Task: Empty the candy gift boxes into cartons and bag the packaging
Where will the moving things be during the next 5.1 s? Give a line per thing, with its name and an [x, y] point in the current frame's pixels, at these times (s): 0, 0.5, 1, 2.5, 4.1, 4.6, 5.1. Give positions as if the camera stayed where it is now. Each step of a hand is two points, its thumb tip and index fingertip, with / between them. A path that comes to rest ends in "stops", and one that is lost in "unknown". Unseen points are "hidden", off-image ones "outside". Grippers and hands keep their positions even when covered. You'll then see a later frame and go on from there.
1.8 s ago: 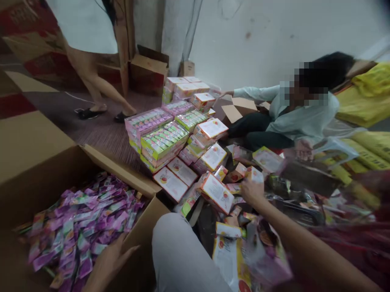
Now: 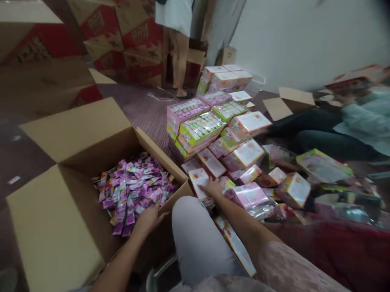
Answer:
orange peach candy box: [201, 184] [210, 185] [236, 202] hidden [112, 171] [96, 172] [89, 173]
left hand: [165, 212]/[161, 201] [165, 211]/[160, 208] [165, 189]/[158, 179] unknown
right hand: [199, 187]/[209, 179] [205, 195]/[212, 181] [223, 204]/[213, 175] unknown

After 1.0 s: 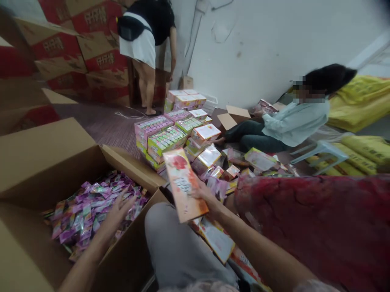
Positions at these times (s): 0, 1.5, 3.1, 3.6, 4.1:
orange peach candy box: [185, 185] hidden [72, 192] [52, 193] [45, 193]

